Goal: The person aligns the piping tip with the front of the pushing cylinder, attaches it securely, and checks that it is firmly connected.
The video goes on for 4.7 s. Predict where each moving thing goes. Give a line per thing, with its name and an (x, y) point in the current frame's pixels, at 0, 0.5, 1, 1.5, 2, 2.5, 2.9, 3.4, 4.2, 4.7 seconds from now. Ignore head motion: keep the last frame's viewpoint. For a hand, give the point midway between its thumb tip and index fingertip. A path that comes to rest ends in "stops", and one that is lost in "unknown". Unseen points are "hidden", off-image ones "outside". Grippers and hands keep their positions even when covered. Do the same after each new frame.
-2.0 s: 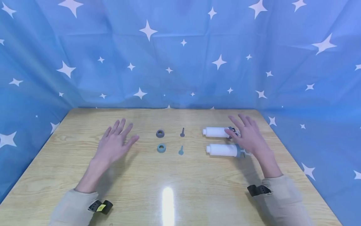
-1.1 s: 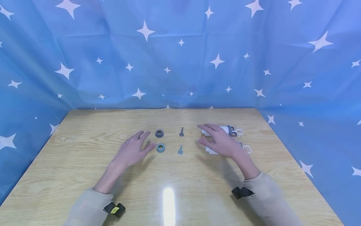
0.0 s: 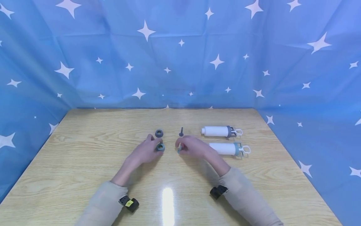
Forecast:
teal coupler ring: (161, 148) (162, 145) (169, 142) (174, 140) (174, 137) (175, 138) (177, 139) (177, 140) (175, 139) (174, 139)
teal piping tip: (179, 149) (183, 145) (183, 140) (183, 139) (178, 137) (170, 136) (169, 142) (168, 141) (166, 140) (165, 140)
left hand: (167, 147) (169, 146) (175, 144) (179, 141) stops
right hand: (182, 151) (185, 146) (186, 142) (186, 140) (183, 140) (183, 137) (183, 137) (184, 138) (209, 141) (225, 147)

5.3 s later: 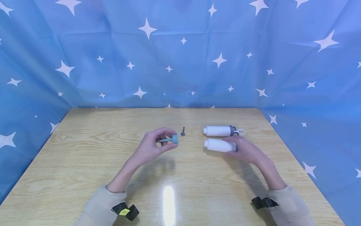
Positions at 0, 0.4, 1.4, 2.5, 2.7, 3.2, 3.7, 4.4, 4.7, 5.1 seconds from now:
white pushing cylinder with teal cap: (223, 146) (218, 140) (203, 144) stops
right hand: (228, 147) (223, 142) (210, 146) stops

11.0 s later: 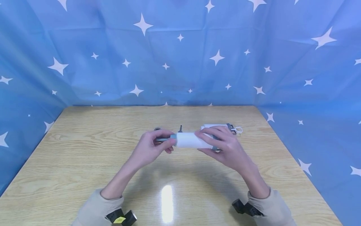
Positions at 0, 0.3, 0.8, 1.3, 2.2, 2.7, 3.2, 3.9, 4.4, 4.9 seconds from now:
teal coupler ring: (174, 138) (173, 139) (175, 140) (174, 137) (168, 146) stops
teal piping tip: (164, 139) (164, 139) (166, 140) (165, 137) (162, 146) (160, 147) stops
white pushing cylinder with teal cap: (196, 141) (195, 142) (196, 144) (194, 140) (185, 146) stops
left hand: (180, 139) (181, 141) (182, 143) (180, 139) (173, 148) (171, 147) (160, 137) (159, 131) stops
right hand: (202, 143) (201, 145) (203, 147) (205, 142) (201, 148) (198, 147) (197, 133) (188, 130) (184, 133) (185, 131)

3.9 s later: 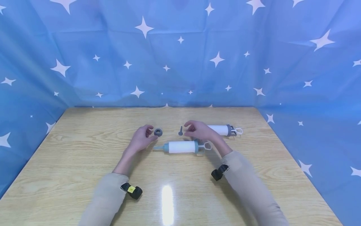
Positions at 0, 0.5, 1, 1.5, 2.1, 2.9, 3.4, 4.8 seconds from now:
dark gray coupler ring: (158, 132) (158, 132) (156, 131) (164, 122) (170, 120) (176, 123) stops
dark gray piping tip: (181, 131) (181, 131) (182, 128) (181, 121) (180, 122) (180, 125) (168, 127) (166, 128)
left hand: (159, 132) (164, 131) (162, 132) (169, 123) (176, 122) (181, 125) stops
right hand: (189, 130) (184, 134) (185, 132) (184, 124) (187, 123) (186, 124) (185, 125) (209, 125)

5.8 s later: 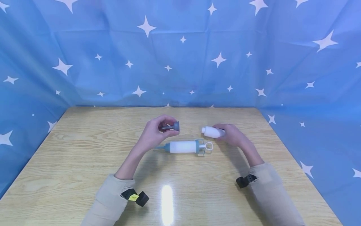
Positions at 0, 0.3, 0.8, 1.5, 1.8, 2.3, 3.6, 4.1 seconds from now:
white pushing cylinder with gray cap: (217, 133) (216, 128) (205, 128) (201, 130) stops
right hand: (219, 134) (218, 128) (207, 130) (202, 132) stops

